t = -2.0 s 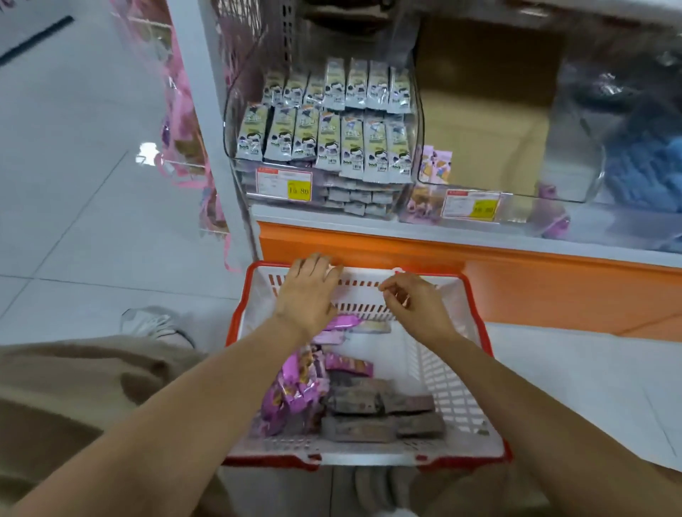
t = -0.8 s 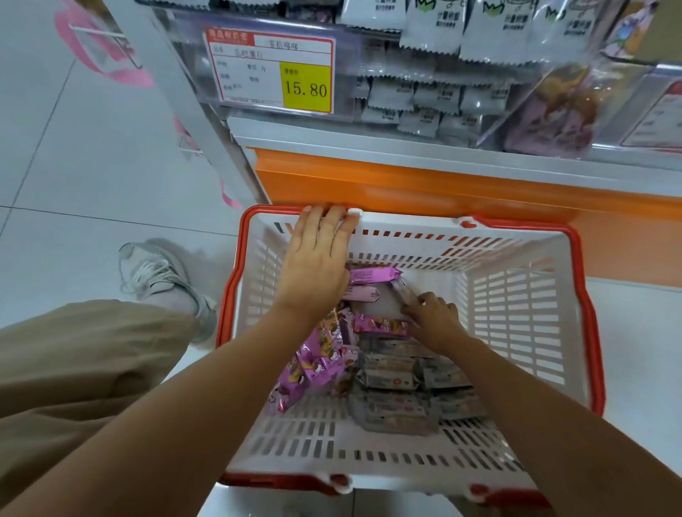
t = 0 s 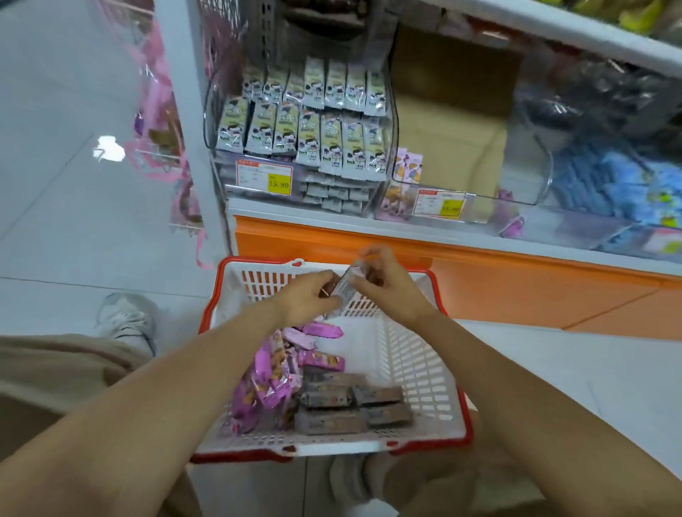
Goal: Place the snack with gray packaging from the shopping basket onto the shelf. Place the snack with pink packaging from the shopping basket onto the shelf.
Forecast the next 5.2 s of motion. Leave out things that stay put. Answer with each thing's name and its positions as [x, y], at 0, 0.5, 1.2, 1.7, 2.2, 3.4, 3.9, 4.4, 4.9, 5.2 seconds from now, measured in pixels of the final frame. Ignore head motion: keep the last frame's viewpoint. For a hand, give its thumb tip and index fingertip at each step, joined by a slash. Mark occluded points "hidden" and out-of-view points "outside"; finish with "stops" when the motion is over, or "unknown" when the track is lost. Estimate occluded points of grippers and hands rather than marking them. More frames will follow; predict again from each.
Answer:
gray snack packet: [348, 284] [327, 208] [295, 75] stops
gray snack packet: hidden [270, 312] [270, 312] [270, 312] [270, 312] [267, 310] [287, 289] [282, 267] [311, 246] [315, 259]
left hand: [341, 299]/[340, 294] [316, 215]/[325, 217] [266, 185]/[266, 124] [262, 190]/[266, 133] [280, 245]/[282, 210] [241, 297]/[252, 259] [260, 283]/[261, 302] [262, 252]/[269, 254] [292, 226]/[288, 235] [315, 265]/[322, 263]
right hand: [351, 280]/[358, 257] [332, 223]/[335, 202] [288, 64]/[296, 59] [277, 71]/[296, 70] [319, 170]/[311, 171] [282, 312]/[283, 306] [305, 286]/[304, 273] [299, 290]/[300, 280] [334, 257]/[328, 242] [337, 243]/[332, 227]

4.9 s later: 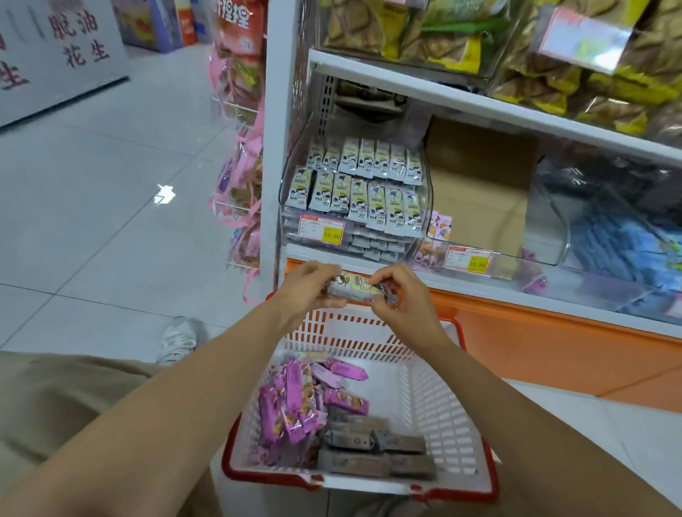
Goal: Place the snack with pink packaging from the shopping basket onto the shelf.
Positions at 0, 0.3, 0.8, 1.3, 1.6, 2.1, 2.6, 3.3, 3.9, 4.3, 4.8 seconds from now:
gray snack packet: [357, 287] [362, 297] [352, 232] [335, 143] [334, 147] [332, 152] stops
left hand: [342, 269]/[337, 276] [361, 303]/[367, 301] [368, 236]/[358, 240] [310, 225]/[307, 181] [300, 235]/[304, 193] [297, 237]/[303, 192] [293, 307]/[296, 287] [281, 334]/[274, 295] stops
right hand: [375, 298]/[372, 284] [380, 286]/[377, 272] [364, 255]/[365, 230] [337, 151]/[343, 139] [323, 143]/[335, 138] [334, 163]/[330, 156] [353, 272]/[342, 271] [323, 373]/[321, 360] [326, 370]/[322, 354] [310, 372]/[315, 373] [338, 360]/[329, 358]

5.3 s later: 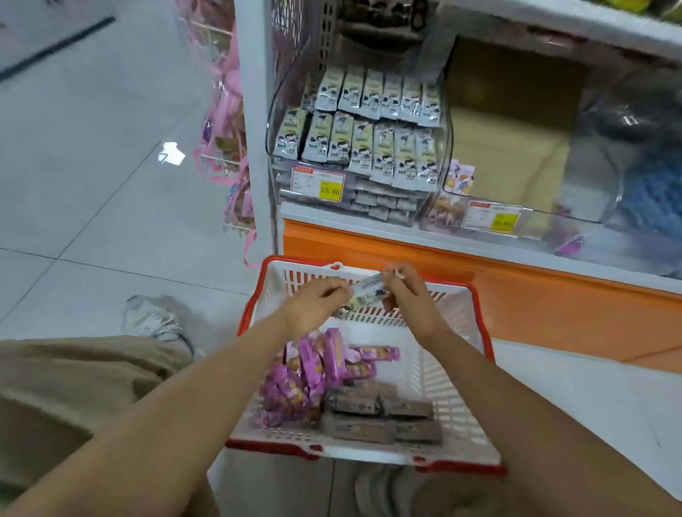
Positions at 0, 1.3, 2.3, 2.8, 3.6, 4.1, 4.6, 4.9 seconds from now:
gray snack packet: [368, 291] [315, 84] [303, 87] stops
gray snack packet: [353, 402] [353, 402] [353, 402] [353, 402] [334, 390] [336, 314] [355, 273] [371, 229]
left hand: [351, 290]/[357, 299] [280, 182]/[277, 116] [273, 218]/[271, 160] [268, 325]/[262, 281] [267, 333]/[255, 290] [326, 299]/[324, 310] [363, 282]/[357, 275] [376, 226]/[370, 245]
right hand: [382, 272]/[381, 277] [322, 87]/[325, 75] [316, 117]/[298, 109] [320, 327]/[311, 322] [341, 397]/[338, 389] [330, 323]/[322, 299] [366, 274]/[362, 256] [372, 253]/[376, 226]

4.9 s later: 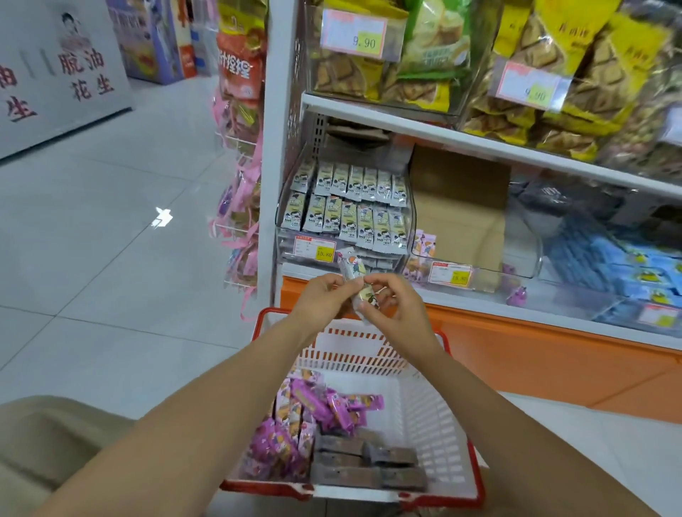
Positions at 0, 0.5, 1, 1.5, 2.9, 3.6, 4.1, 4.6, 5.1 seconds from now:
gray snack packet: [358, 281] [403, 219] stops
gray snack packet: [392, 455] [392, 455] [392, 455] [392, 455] [372, 343] [368, 232] [380, 215] [383, 223] [383, 223]
left hand: [362, 279]/[357, 294] [352, 249]/[354, 214] [335, 268]/[344, 237] [322, 347]/[327, 306] [347, 328]/[349, 339] [340, 262]/[336, 216] [328, 262]/[335, 217] [341, 288]/[352, 262] [335, 343]/[340, 306]
right hand: [359, 300]/[362, 280] [402, 222]/[405, 212] [396, 227]/[400, 217] [370, 390]/[366, 380] [382, 353]/[384, 336] [379, 251]/[382, 233] [378, 219]/[383, 212] [388, 258]/[385, 251] [380, 402]/[377, 393]

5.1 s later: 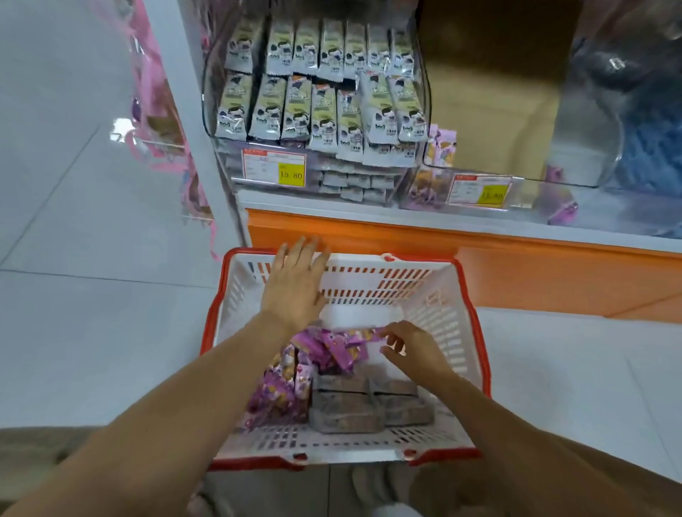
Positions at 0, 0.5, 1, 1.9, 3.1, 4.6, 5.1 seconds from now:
gray snack packet: [393, 387] [376, 388] [383, 357] [336, 242] [352, 103] stops
gray snack packet: [342, 384] [342, 384] [342, 384] [342, 384] [342, 384] [342, 382] [353, 329]
left hand: [324, 287]/[326, 241] [310, 298]/[315, 251] [311, 296]/[315, 251] [312, 209]/[311, 218] [284, 215]/[293, 169] [296, 301]/[295, 248] [322, 297]/[315, 254]
right hand: [382, 347]/[378, 337] [375, 388]/[372, 373] [375, 348]/[372, 331] [357, 270]/[356, 253] [353, 133]/[362, 116] [359, 388]/[353, 363] [370, 325]/[373, 311]

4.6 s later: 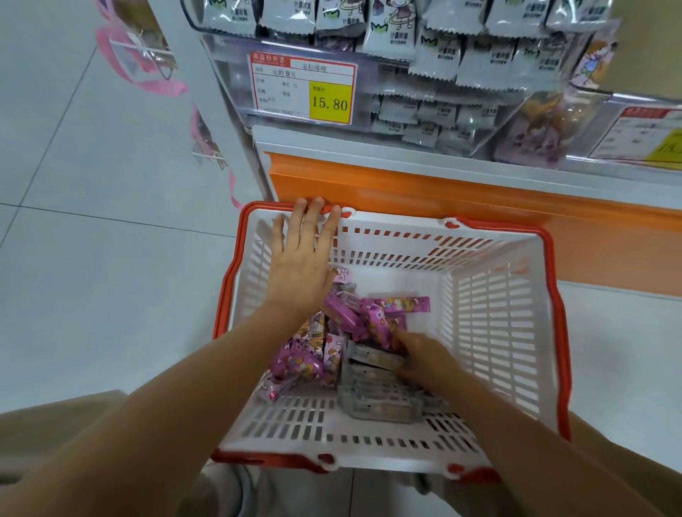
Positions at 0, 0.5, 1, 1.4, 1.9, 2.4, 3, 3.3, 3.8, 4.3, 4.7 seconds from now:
gray snack packet: [376, 357] [398, 313] [395, 240] [343, 172] outside outside outside stops
gray snack packet: [373, 376] [373, 376] [373, 376] [373, 376] [373, 376] [373, 376] [373, 376] [367, 367] [363, 376] [349, 292] [344, 268]
left hand: [329, 270]/[330, 205] [361, 271]/[356, 216] [394, 250]/[406, 235] [352, 185]/[383, 189] [272, 88]/outside [270, 111]/outside [285, 290]/[279, 231] [264, 339]/[229, 284] [252, 341]/[227, 286] [300, 287]/[330, 307] [296, 268]/[308, 271]
right hand: [396, 367]/[391, 338] [419, 310]/[425, 294] [416, 250]/[453, 201] [363, 247]/[379, 208] outside outside [384, 340]/[381, 319] [371, 408]/[365, 391] [365, 391]/[366, 385] [354, 339]/[357, 311] [345, 335]/[354, 318]

